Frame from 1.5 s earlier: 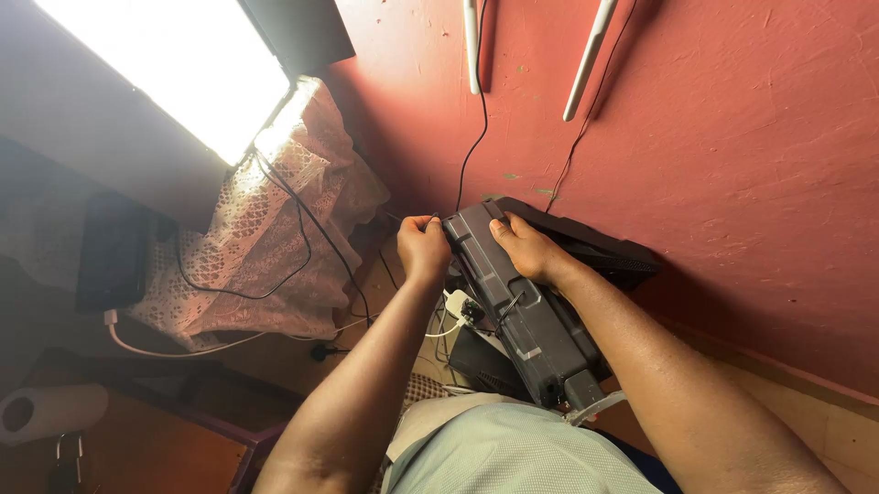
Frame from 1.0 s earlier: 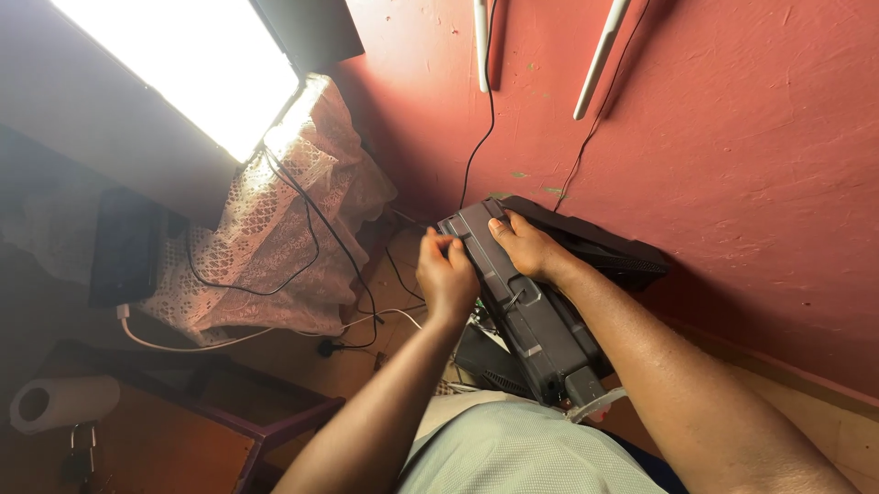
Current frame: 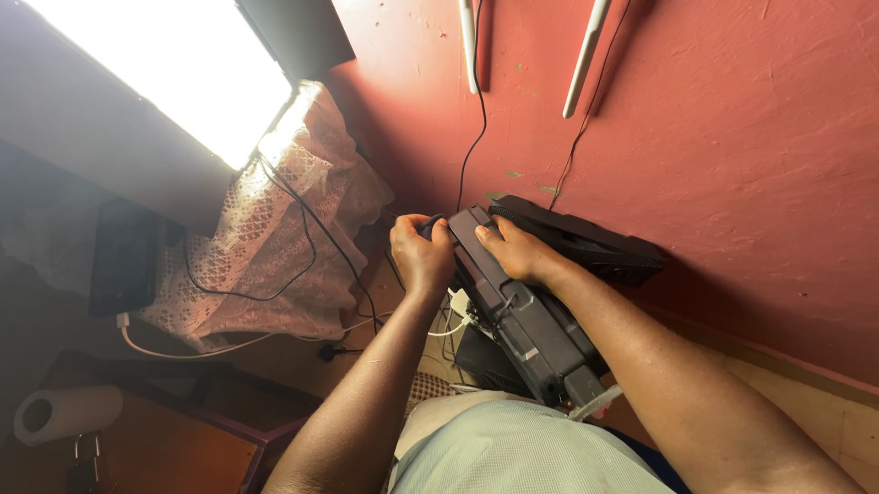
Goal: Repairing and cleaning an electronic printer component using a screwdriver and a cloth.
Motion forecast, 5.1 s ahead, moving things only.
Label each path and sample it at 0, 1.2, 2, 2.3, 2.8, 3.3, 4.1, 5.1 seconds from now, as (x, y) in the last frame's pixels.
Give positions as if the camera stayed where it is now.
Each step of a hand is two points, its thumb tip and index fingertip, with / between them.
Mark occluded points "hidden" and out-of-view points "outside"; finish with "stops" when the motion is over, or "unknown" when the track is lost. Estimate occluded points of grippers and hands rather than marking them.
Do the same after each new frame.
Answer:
small dark cloth: (429, 226) (468, 278) (457, 259) (446, 242) (440, 234) (456, 245) hidden (419, 216)
left hand: (441, 224)/(421, 223) (481, 276)/(475, 270) (465, 260)/(458, 258) (455, 240)/(449, 239) (450, 229)/(444, 228) (464, 247)/(456, 241) (494, 267)/(496, 262) (429, 210)/(429, 210)

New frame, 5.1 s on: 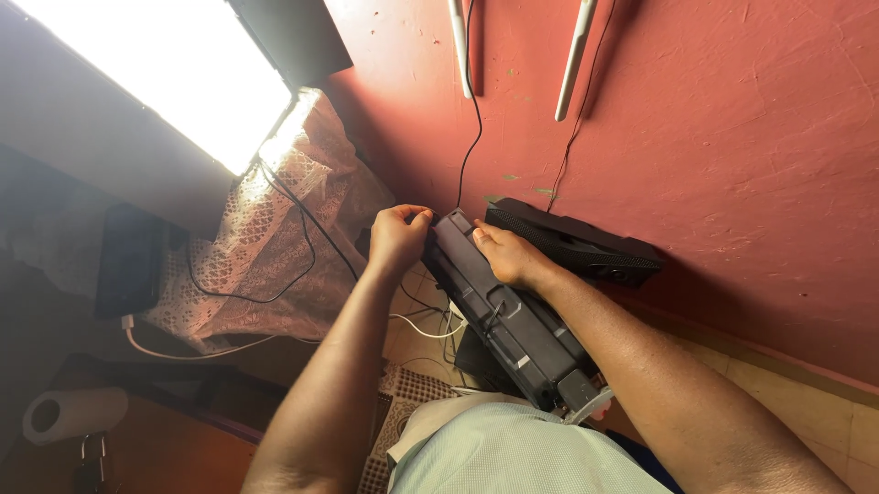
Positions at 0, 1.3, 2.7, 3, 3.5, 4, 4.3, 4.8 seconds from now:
small dark cloth: (415, 221) (437, 248) (431, 249) (431, 250) (422, 238) (432, 249) (407, 228) (407, 236)
left hand: (424, 214)/(424, 215) (440, 243)/(439, 236) (433, 248)/(436, 239) (435, 250)/(437, 243) (427, 238)/(429, 232) (436, 248)/(437, 237) (417, 224)/(416, 218) (414, 225)/(418, 226)

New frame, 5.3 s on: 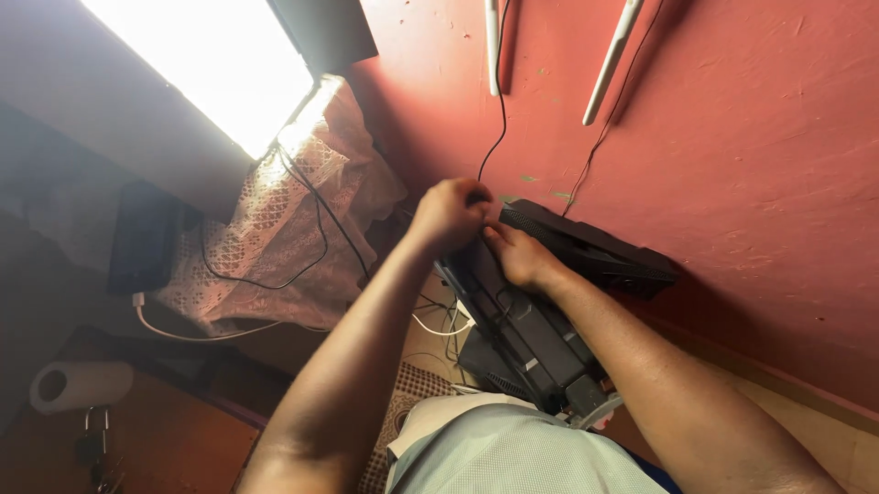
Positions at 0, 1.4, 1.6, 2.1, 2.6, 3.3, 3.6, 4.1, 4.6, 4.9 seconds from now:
black printer toner cartridge: (519, 313) (528, 298) (530, 292) (534, 295) (530, 295) (535, 297) (536, 296) (536, 302) (531, 300) (526, 300)
small dark cloth: (475, 200) (475, 279) (488, 279) (470, 234) (458, 218) (456, 206) (457, 212) (469, 209) (491, 243) (472, 230)
left hand: (486, 204)/(485, 196) (490, 276)/(476, 263) (502, 288)/(491, 280) (477, 239)/(464, 242) (464, 223)/(455, 229) (461, 206)/(450, 211) (465, 214)/(453, 220) (479, 213)/(466, 210) (503, 243)/(482, 246) (451, 196)/(440, 201)
right hand: (488, 230)/(482, 223) (498, 241)/(502, 210) (509, 231)/(509, 204) (521, 228)/(518, 213) (517, 228)/(510, 215) (518, 231)/(513, 214) (517, 230)/(510, 214) (506, 237)/(514, 218) (507, 234)/(503, 217) (499, 239)/(496, 219)

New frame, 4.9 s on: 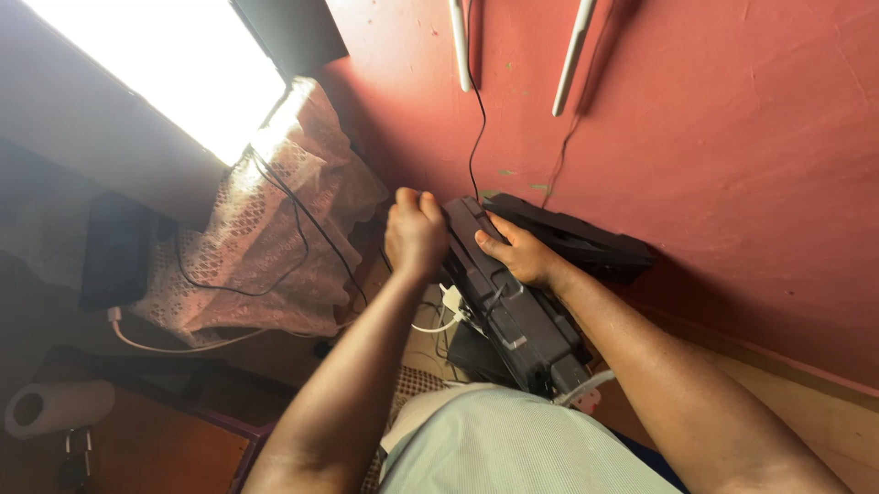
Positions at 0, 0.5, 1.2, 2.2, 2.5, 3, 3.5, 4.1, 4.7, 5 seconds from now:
small dark cloth: (449, 227) (423, 212) (438, 218) (440, 236) (459, 271) (444, 241) (436, 239) (439, 252) (447, 274) (426, 219)
left hand: (426, 194)/(417, 199) (412, 198)/(417, 207) (441, 221)/(439, 228) (443, 238)/(443, 246) (465, 276)/(467, 286) (448, 247)/(451, 255) (439, 241)/(451, 249) (450, 254)/(451, 266) (461, 278)/(467, 295) (426, 219)/(431, 234)
right hand: (477, 234)/(473, 215) (478, 234)/(478, 215) (492, 225)/(487, 211) (494, 227)/(488, 212) (496, 226)/(493, 212) (497, 222)/(493, 210) (497, 224)/(501, 211) (493, 226)/(488, 211) (493, 228)/(498, 214) (489, 227)/(490, 212)

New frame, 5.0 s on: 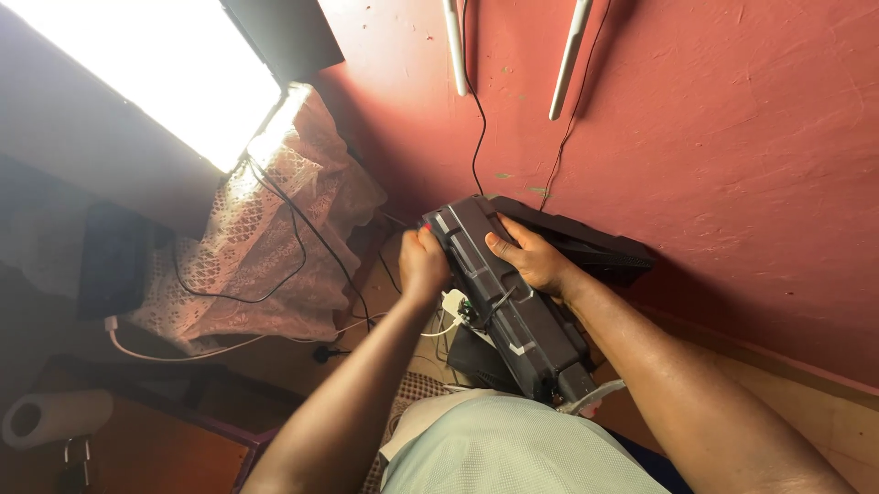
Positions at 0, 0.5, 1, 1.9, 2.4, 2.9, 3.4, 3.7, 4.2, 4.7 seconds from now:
black printer toner cartridge: (507, 298) (514, 299) (510, 303) (499, 299) (501, 297) (499, 298) (503, 297) (506, 291) (509, 280) (513, 267)
small dark cloth: (424, 226) (463, 193) (468, 235) (436, 286) (449, 299) (445, 296) (440, 253) (457, 297) (465, 309) (469, 298)
left hand: (423, 227)/(429, 241) (455, 188)/(464, 196) (479, 263)/(476, 239) (436, 272)/(434, 262) (449, 284)/(451, 277) (447, 280)/(452, 275) (437, 248)/(439, 241) (460, 274)/(465, 269) (478, 259)/(487, 278) (475, 250)/(488, 266)
right hand: (487, 235)/(489, 218) (487, 239)/(480, 219) (483, 244)/(475, 225) (478, 236)/(468, 224) (480, 235)/(475, 223) (476, 237)/(475, 221) (479, 237)/(467, 222) (483, 231)/(482, 215) (477, 233)/(495, 194) (504, 261)/(508, 207)

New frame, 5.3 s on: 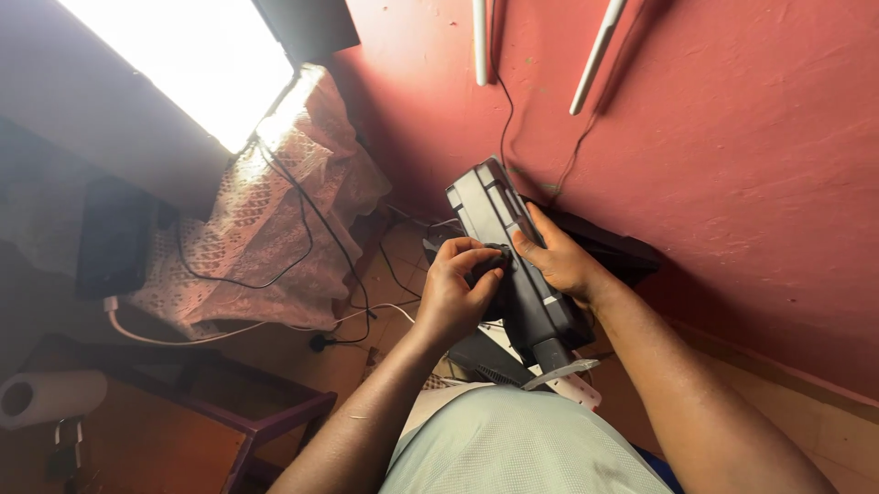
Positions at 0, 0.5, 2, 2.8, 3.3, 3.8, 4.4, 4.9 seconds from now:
small dark cloth: (490, 270) (494, 268) (503, 317) (500, 317) (494, 269) (496, 272) (486, 290) (486, 266)
left hand: (496, 274)/(497, 256) (504, 271)/(497, 260) (512, 285)/(511, 278) (506, 282)/(504, 274) (504, 292)/(509, 277) (501, 296)/(509, 279) (489, 272)/(496, 257) (489, 275)/(498, 265)
right hand: (514, 233)/(529, 206) (505, 242)/(534, 203) (510, 245)/(546, 194) (502, 250)/(539, 195) (510, 243)/(547, 201) (509, 247)/(543, 201) stops

